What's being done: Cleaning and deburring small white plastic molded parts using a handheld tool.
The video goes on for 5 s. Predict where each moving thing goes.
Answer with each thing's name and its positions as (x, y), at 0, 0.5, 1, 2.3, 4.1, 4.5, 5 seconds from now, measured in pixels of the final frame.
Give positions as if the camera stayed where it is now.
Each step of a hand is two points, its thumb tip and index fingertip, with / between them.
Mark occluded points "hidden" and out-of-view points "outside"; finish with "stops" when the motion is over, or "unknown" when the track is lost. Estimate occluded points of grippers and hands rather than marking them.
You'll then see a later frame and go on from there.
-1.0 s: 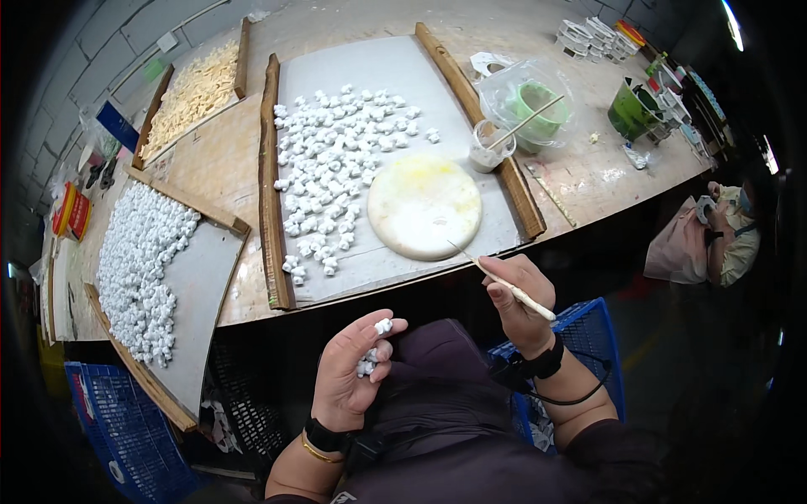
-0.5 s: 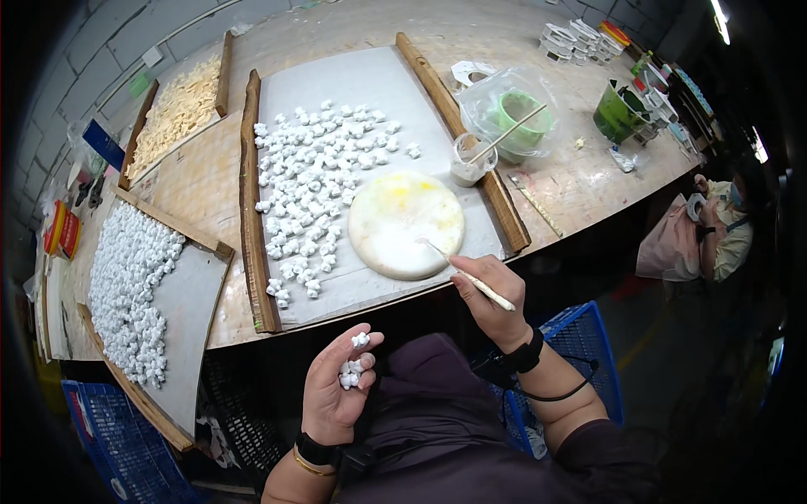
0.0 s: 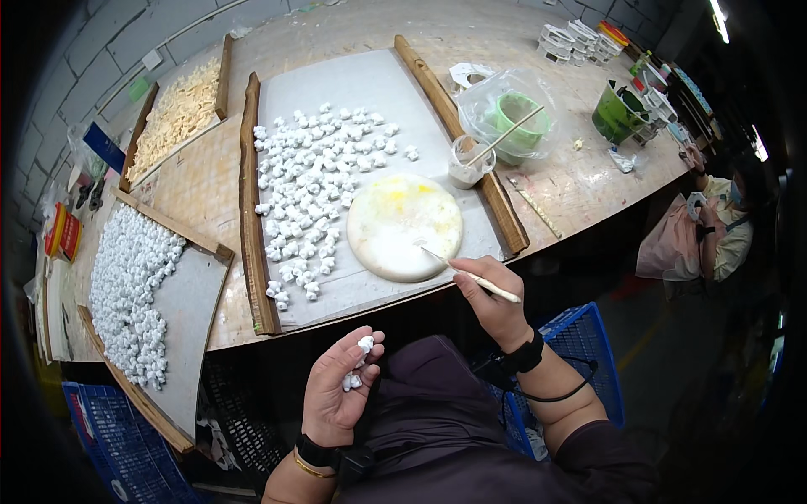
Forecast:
craft knife with cream handle: (479, 280) (472, 316) (445, 355) (447, 360) (456, 321) (490, 302) (475, 278)
left hand: (357, 348)/(365, 330) (361, 345)/(367, 325) (360, 350)/(369, 330) (362, 353)/(369, 329) (374, 359)/(382, 333) (370, 353)/(376, 331) (366, 348)/(374, 331)
right hand: (457, 278)/(456, 262) (478, 317)/(451, 308) (440, 372)/(426, 353) (441, 376)/(425, 360) (456, 309)/(438, 315) (469, 300)/(460, 290) (450, 273)/(452, 258)

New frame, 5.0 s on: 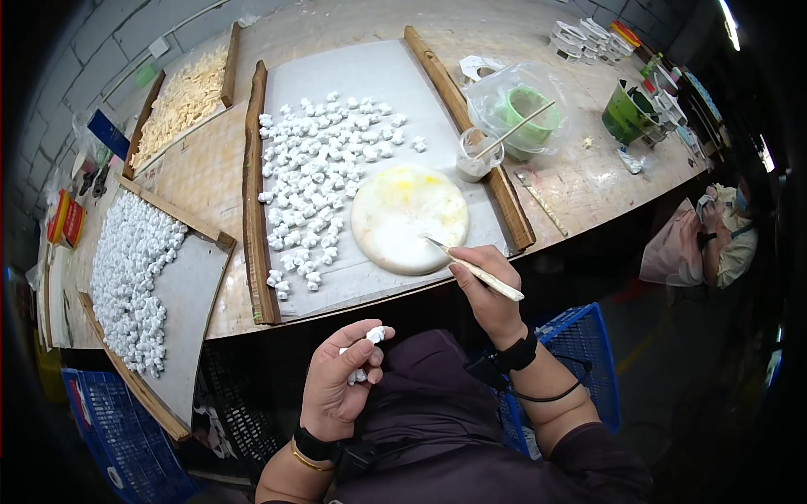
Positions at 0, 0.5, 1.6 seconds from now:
craft knife with cream handle: (479, 273) (475, 285) (466, 325)
right hand: (455, 267)/(457, 252) (470, 282)/(454, 278) (466, 338)/(449, 324)

